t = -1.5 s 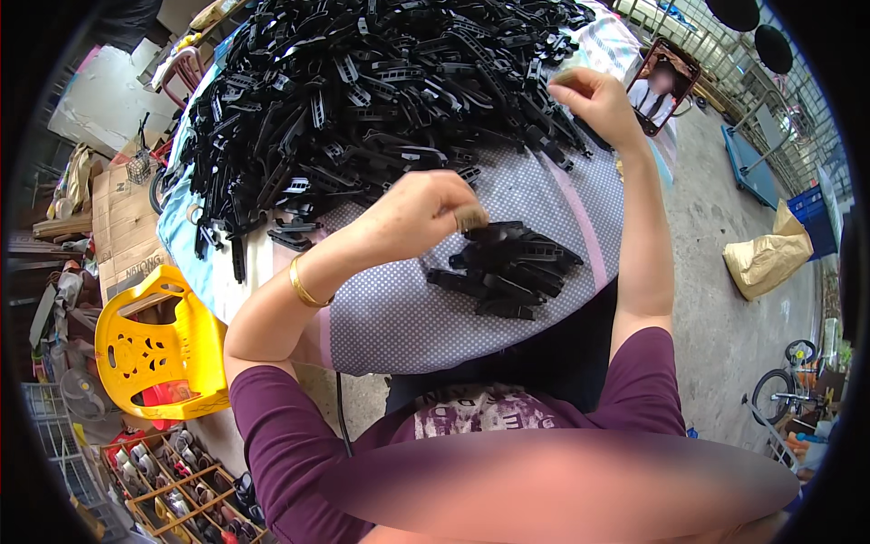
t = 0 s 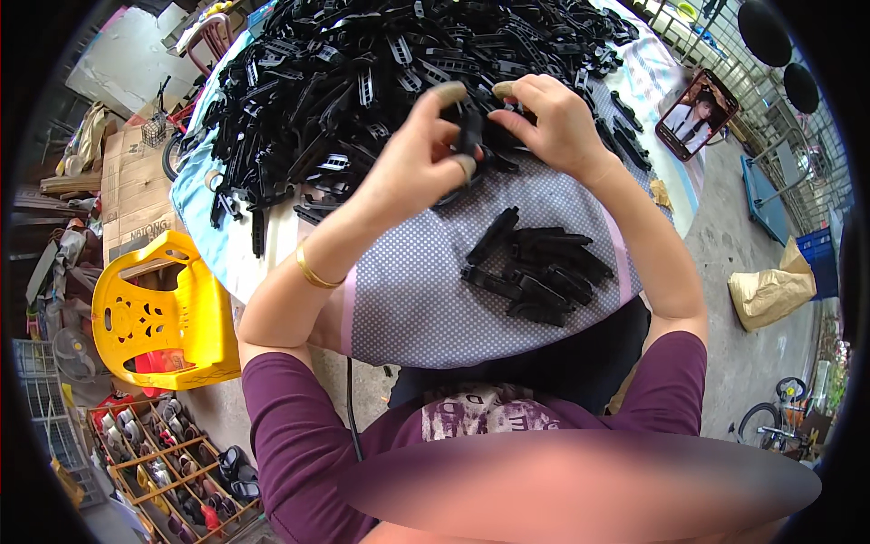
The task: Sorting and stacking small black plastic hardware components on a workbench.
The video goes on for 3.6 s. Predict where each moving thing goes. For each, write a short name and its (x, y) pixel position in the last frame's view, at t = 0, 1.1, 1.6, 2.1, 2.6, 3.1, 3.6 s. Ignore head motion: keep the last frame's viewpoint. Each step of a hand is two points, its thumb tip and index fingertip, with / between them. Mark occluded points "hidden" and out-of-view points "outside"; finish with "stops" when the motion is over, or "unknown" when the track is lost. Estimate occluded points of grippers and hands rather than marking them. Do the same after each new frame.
large heap of black plastic parts: (394, 82) (394, 82) (394, 82) (394, 82) (394, 82) (394, 82) (429, 71)
bunch of black plastic clips: (541, 273) (541, 273) (541, 273) (541, 273) (563, 321) hidden hidden
black plastic clip: (470, 131) (503, 146) (489, 150) hidden hidden hidden hidden
left hand: (464, 165)/(456, 92) (472, 162)/(489, 146) (477, 161)/(483, 124) (500, 177)/(504, 154) (536, 360)/(565, 276) (576, 340)/(634, 307) outside
right hand: (499, 117)/(499, 89) (508, 164)/(496, 142) (499, 163)/(488, 118) (551, 124)/(517, 120) (557, 357)/(575, 285) (628, 328)/(634, 308) outside

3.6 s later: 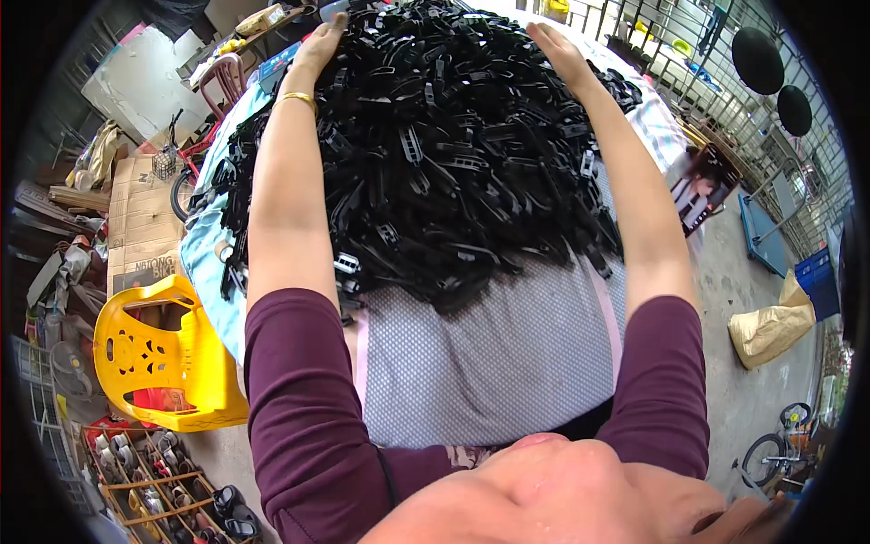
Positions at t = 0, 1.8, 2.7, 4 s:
large heap of black plastic parts: (435, 150) (445, 211) stops
black plastic clip: hidden hidden (559, 274) (546, 336)
left hand: (342, 15)/(330, 20) (586, 270)/(597, 262) (541, 261)/(548, 244) (530, 350)/(555, 313)
right hand: (528, 30)/(531, 25) (612, 204)/(612, 187) (579, 342)/(579, 310) (551, 361)/(561, 335)

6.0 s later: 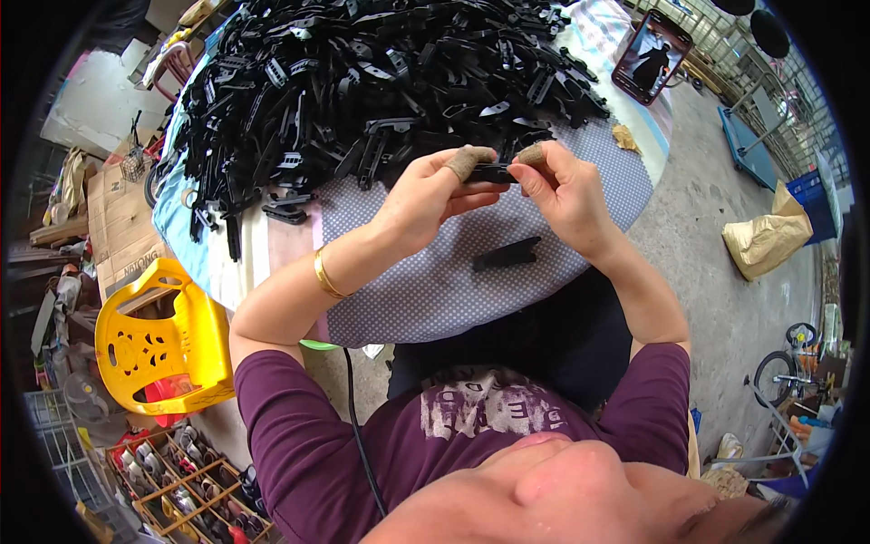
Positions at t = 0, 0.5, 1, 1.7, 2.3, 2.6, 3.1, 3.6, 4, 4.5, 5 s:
black plastic clip: (487, 173) (489, 175) (498, 181) (513, 237) stops
black plastic clip: hidden hidden hidden hidden hidden (442, 135) (487, 183) (500, 186) (501, 215) stops
left hand: (470, 150)/(492, 154) (492, 191)/(491, 153) (490, 198)/(499, 150) (460, 171)/(464, 145) (385, 131)/(388, 115) (437, 140)/(435, 121) (491, 180)/(498, 172) (491, 200)/(505, 162) (496, 230)/(507, 188) (394, 168)/(377, 150) (457, 134)/(480, 146)
right hand: (512, 172)/(518, 169) (507, 196)/(514, 150) (512, 207)/(516, 180) (522, 173)/(507, 152) (519, 190)/(515, 172) (529, 186)/(525, 171) (512, 198)/(502, 161) (506, 212)/(509, 184) (526, 197)/(528, 173) (549, 161)/(557, 136) (526, 178)/(517, 145)

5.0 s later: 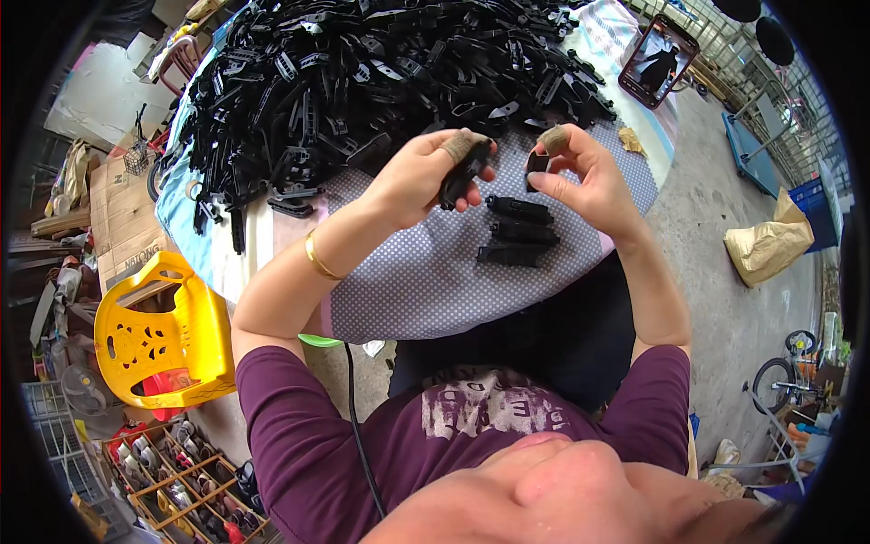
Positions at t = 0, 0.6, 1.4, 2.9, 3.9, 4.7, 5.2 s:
black plastic clip: (464, 174) (491, 170) (510, 185) (503, 234) stops
black plastic clip: hidden hidden hidden (491, 167) (507, 191) (508, 215) (508, 215)
black plastic clip: hidden hidden hidden hidden hidden (458, 141) (480, 149)
left hand: (468, 130)/(490, 144) (482, 161)/(494, 158) (500, 209)/(504, 166) (494, 178)/(498, 143) (454, 159)/(441, 117) (437, 155)/(443, 135) (462, 135)/(482, 136)
right hand: (535, 176)/(527, 143) (517, 185)/(512, 162) (527, 200)/(529, 175) (517, 189)/(511, 160) (527, 204)/(528, 186) (528, 159)/(526, 142) (513, 164)/(503, 145)

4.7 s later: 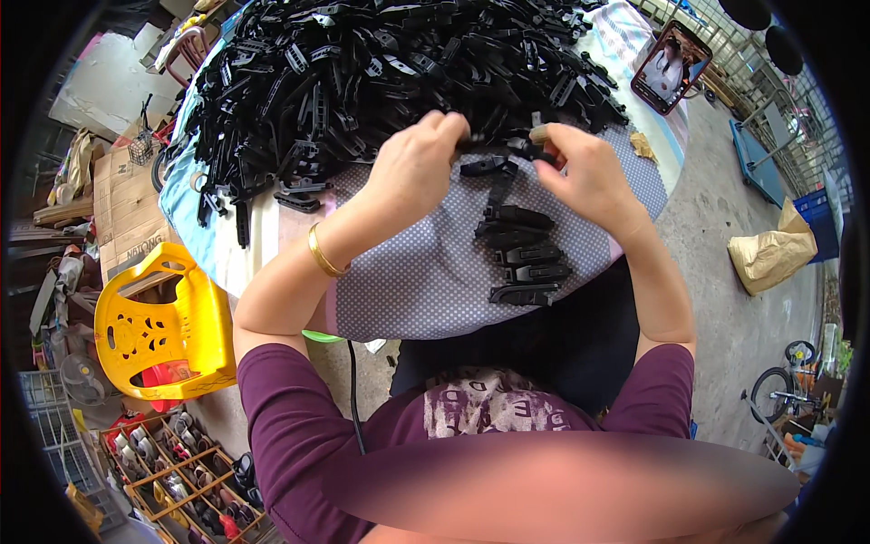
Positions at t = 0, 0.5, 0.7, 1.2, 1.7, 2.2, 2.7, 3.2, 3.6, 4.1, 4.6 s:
black plastic clip: (469, 140) (492, 149) (498, 152) (493, 169) (520, 207) (521, 222) (521, 222) (521, 222) (521, 222) hidden hidden
black plastic clip: hidden hidden hidden hidden hidden hidden (478, 123) (492, 157) (506, 156) (532, 213) (531, 247)
left hand: (447, 154)/(454, 134) (474, 135)/(493, 137) (488, 148)/(496, 144) (494, 189)/(505, 147) (510, 230)/(532, 191) (404, 99)/(409, 71) (456, 124)/(466, 99) (498, 169)/(500, 137) (498, 175)/(505, 124) (514, 224)/(539, 186) (423, 156)/(420, 132)
right hand: (540, 161)/(537, 143) (524, 166)/(516, 146) (523, 173)/(509, 153) (515, 188)/(509, 142) (529, 165)/(511, 148) (531, 202)/(526, 183) (536, 142)/(531, 134) (510, 166)/(512, 144) (516, 183)/(520, 137) (539, 166)/(522, 151) (512, 190)/(507, 172)

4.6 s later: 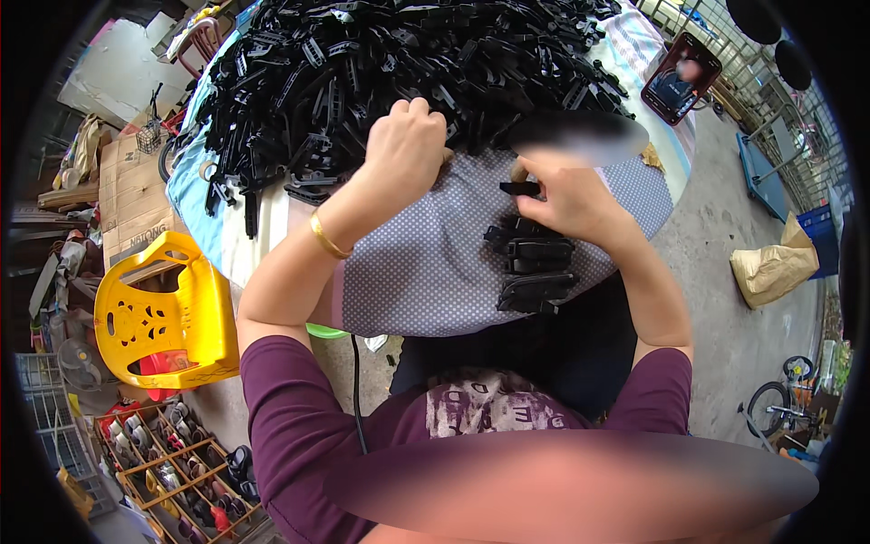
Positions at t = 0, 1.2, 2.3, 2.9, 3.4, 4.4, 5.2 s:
black plastic clip: hidden (506, 168) (513, 163) (522, 213) stops
black plastic clip: hidden hidden hidden (447, 170) (516, 134) (511, 159) (520, 158)
left hand: (436, 155)/(433, 131) (493, 135)/(513, 153) (518, 196)/(525, 131) (434, 186)/(437, 164) (471, 140)/(479, 119) (513, 180)/(522, 152) (502, 174)/(515, 123)
right hand: (522, 192)/(518, 175) (532, 179)/(523, 145) (531, 183)/(528, 165) (535, 195)/(536, 180) (586, 147)/(582, 128) (533, 152)/(521, 134) (531, 173)/(539, 127)

